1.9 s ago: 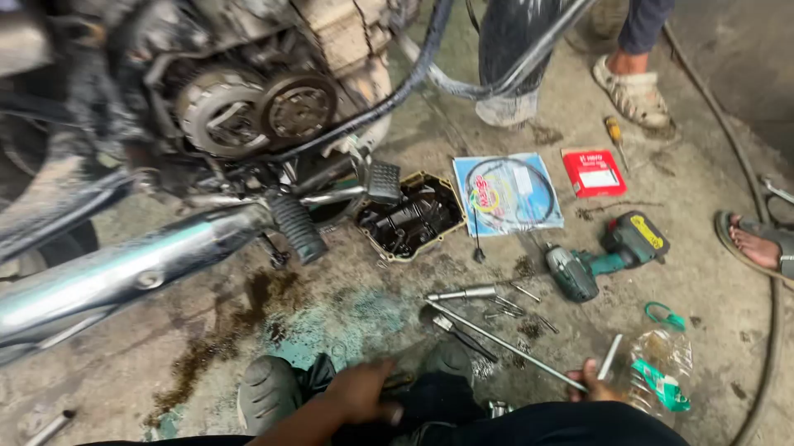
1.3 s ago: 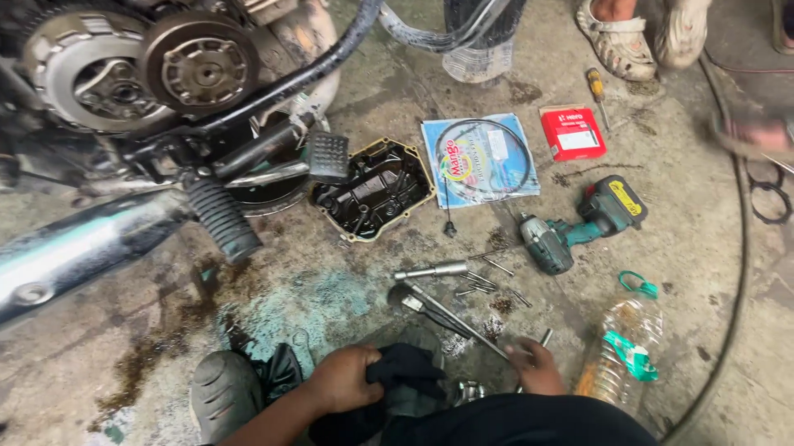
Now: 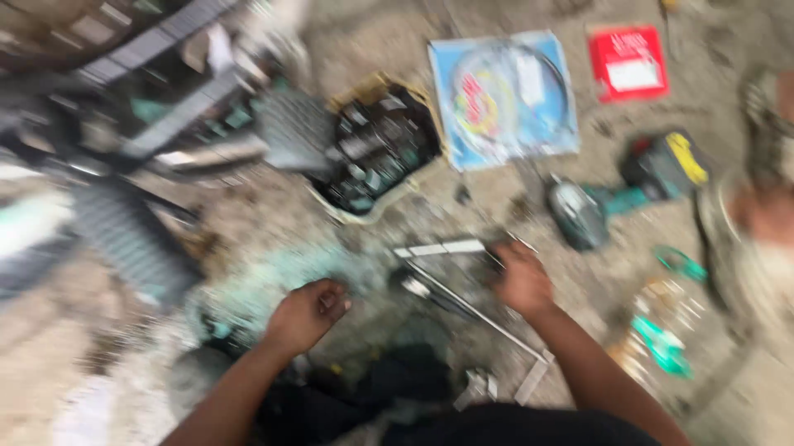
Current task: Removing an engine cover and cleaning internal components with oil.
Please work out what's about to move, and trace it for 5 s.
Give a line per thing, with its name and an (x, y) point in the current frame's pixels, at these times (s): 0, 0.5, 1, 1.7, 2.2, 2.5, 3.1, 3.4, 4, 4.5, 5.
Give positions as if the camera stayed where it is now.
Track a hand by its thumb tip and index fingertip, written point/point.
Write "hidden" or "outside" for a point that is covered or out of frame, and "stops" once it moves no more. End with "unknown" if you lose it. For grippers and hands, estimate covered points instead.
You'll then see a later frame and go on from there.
engine cover: (376, 146) (376, 146) (391, 160) (411, 183) (459, 202) (480, 260) hidden hidden hidden hidden hidden
round metal oil pan: (211, 111) (211, 111) (222, 117) (248, 144) (297, 221) (310, 264) (268, 293) stops
left hand: (352, 307)/(341, 294) (205, 193)/(225, 197) (216, 202)/(223, 195) (227, 222)/(226, 227) (268, 303)/(259, 309) (292, 359)/(294, 377) unknown
right hand: (496, 279)/(492, 248) (439, 228)/(439, 223) (413, 197)/(412, 202) (438, 220)/(433, 225) (499, 243)/(489, 225) (533, 268)/(515, 251) unknown

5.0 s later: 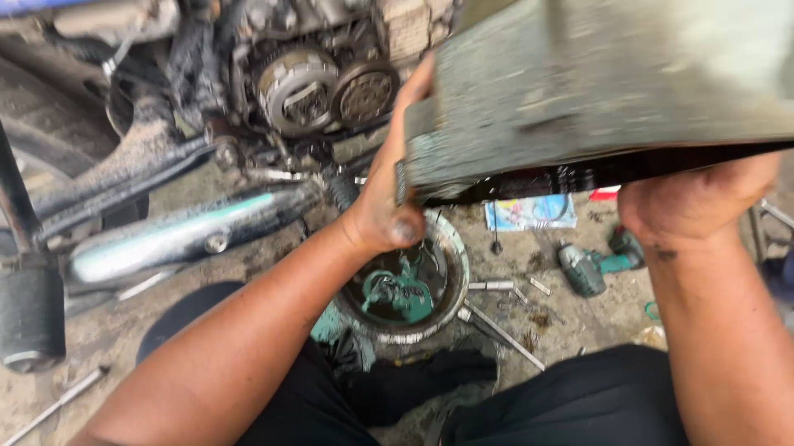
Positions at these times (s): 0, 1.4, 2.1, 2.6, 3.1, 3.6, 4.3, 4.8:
engine cover: (595, 93) (466, 119) (415, 117) (408, 167) (482, 150) (431, 178) (434, 194) (429, 198)
clear plastic bottle with green label: (653, 332) (653, 332) (653, 332) (673, 389) (684, 293) (715, 20) (636, 59) (630, 76)
black rag: (416, 382) (478, 390) hidden hidden hidden hidden hidden hidden
left hand: (389, 227)/(434, 54) (313, 83)/(363, 51) (460, 112)/(496, 96) (501, 149)/(523, 145) (435, 156)/(474, 150) (345, 188)/(399, 171) (361, 209)/(412, 194) (364, 222)/(414, 207)
right hand: (750, 117)/(694, 73) (517, 386)/(513, 375) (653, 387)/(673, 375) (645, 402)/(686, 396) unknown

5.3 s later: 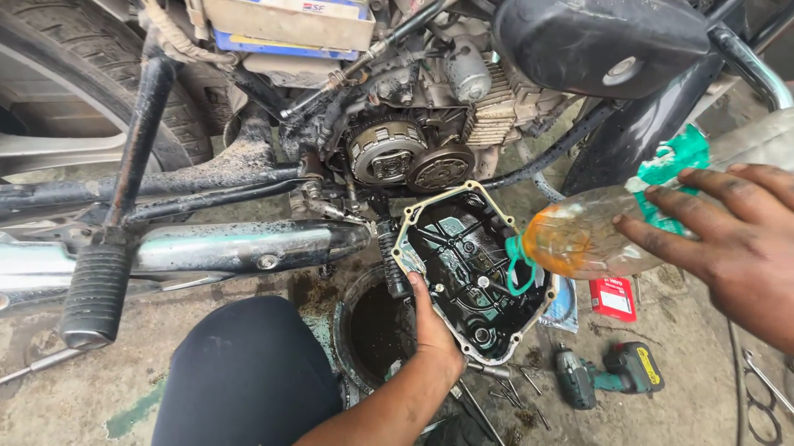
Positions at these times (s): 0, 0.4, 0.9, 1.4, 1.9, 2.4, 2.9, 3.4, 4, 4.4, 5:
engine cover: (473, 271) (469, 269) (471, 270) (469, 279) (477, 274) (469, 265) (465, 257) (457, 254) (457, 254) (456, 257) (468, 254)
clear plastic bottle with green label: (664, 204) (645, 206) (572, 189) (577, 178) (650, 147) (656, 176) (671, 201) (645, 199) (646, 208) (643, 222) (655, 254)
left hand: (410, 276)/(452, 274) (411, 275)/(441, 280) (413, 273)/(437, 270) (419, 276)/(436, 277) (421, 276)/(445, 284) (414, 267)/(463, 268) (410, 266)/(452, 260) (413, 263)/(457, 262) (418, 262)/(454, 267) (425, 263)/(463, 265) (497, 324)/(457, 281)
right hand: (695, 234)/(627, 214) (626, 246)/(567, 226) (541, 266)/(494, 231) (514, 244)/(567, 228) (654, 203)/(704, 158) (672, 202)/(708, 185) (672, 238)/(718, 214) (632, 243)/(671, 220) (591, 289)/(605, 250) (638, 276)/(669, 231) (703, 282)/(690, 261)

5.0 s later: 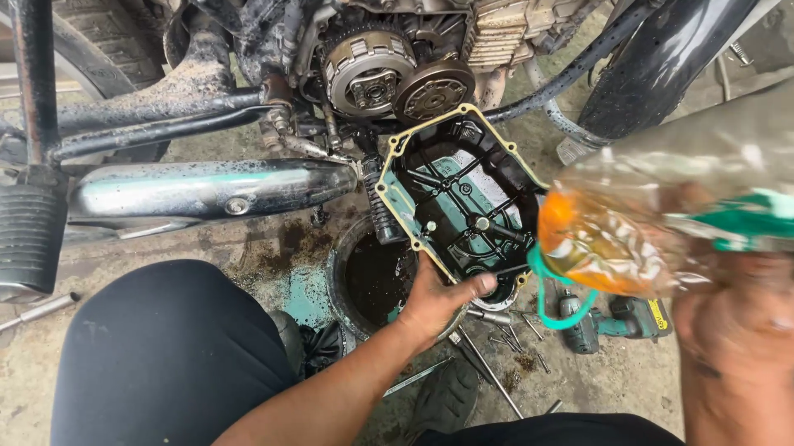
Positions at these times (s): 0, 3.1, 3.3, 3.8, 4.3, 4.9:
engine cover: (464, 204) (469, 221) (469, 221) (475, 230) stops
clear plastic bottle with green label: (689, 204) (763, 153) (786, 102) (785, 17) (768, 23) (759, 40)
left hand: (492, 282)/(452, 234) (416, 221)/(445, 223) (417, 223)/(453, 222) (422, 228)/(459, 229) (416, 225)/(468, 229) (413, 222)/(458, 226)
right hand: (750, 240)/(733, 212) outside outside outside (767, 73)/(777, 47) (782, 89)/(778, 61)

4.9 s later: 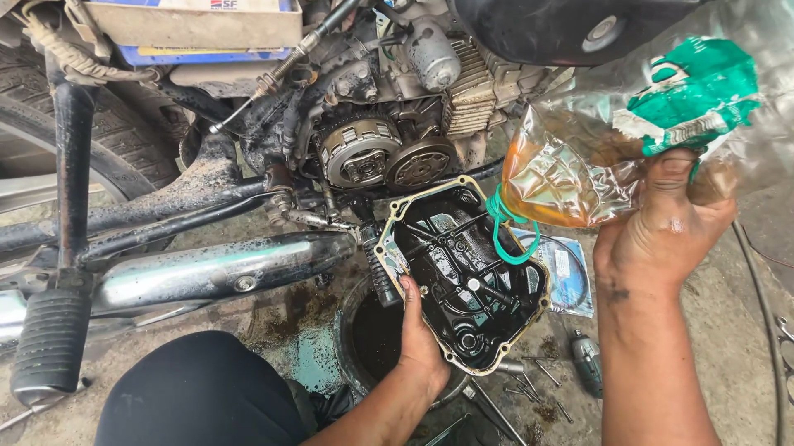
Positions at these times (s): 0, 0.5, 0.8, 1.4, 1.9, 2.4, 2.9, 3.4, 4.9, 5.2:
engine cover: (463, 274) (462, 274) (460, 272) (459, 268) (455, 268) (443, 276) (453, 265) (454, 266) (447, 268) (440, 267)
clear plastic bottle with green label: (658, 118) (654, 113) (692, 95) (692, 95) (674, 113) (508, 111) (665, 87) (698, 90) (544, 171) (536, 179)
right hand: (678, 160)/(680, 129) (675, 159)/(689, 120) (721, 117)/(743, 103) (708, 137)/(719, 127) (631, 157)/(648, 157) (514, 227)/(524, 208) (587, 187)/(601, 171) (599, 183)/(611, 167) (551, 220)/(564, 194) (541, 231)/(554, 195)

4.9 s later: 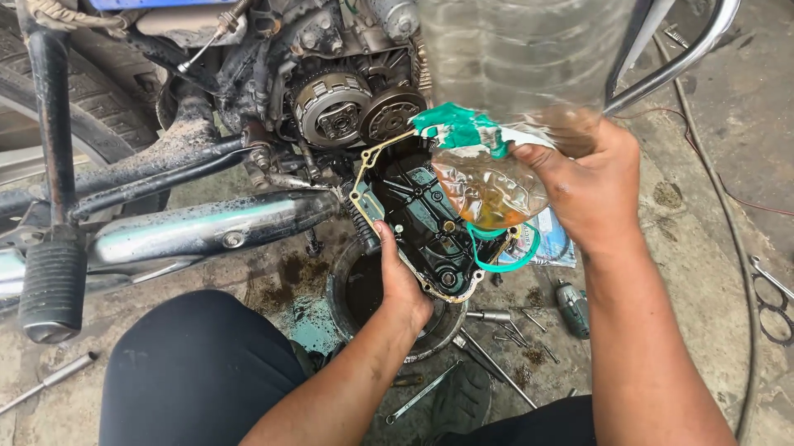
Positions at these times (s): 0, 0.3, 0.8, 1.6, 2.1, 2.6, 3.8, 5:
clear plastic bottle with green label: (509, 99) (500, 104) (533, 91) (569, 76) (588, 69) (596, 80) (579, 100) (623, 102)
left hand: (375, 225)/(427, 219) (374, 223)/(425, 219) (378, 223)/(426, 218) (419, 237)/(411, 234) (384, 230)/(413, 234) (379, 231)/(408, 235) (389, 228)/(411, 226) (394, 231)/(409, 229)
right hand: (518, 147)/(529, 121) (506, 156)/(518, 120) (524, 139)/(538, 108) (587, 102)/(604, 81) (601, 96)/(617, 79) (602, 93)/(620, 75) (564, 129)/(594, 88) (624, 152)/(661, 120)

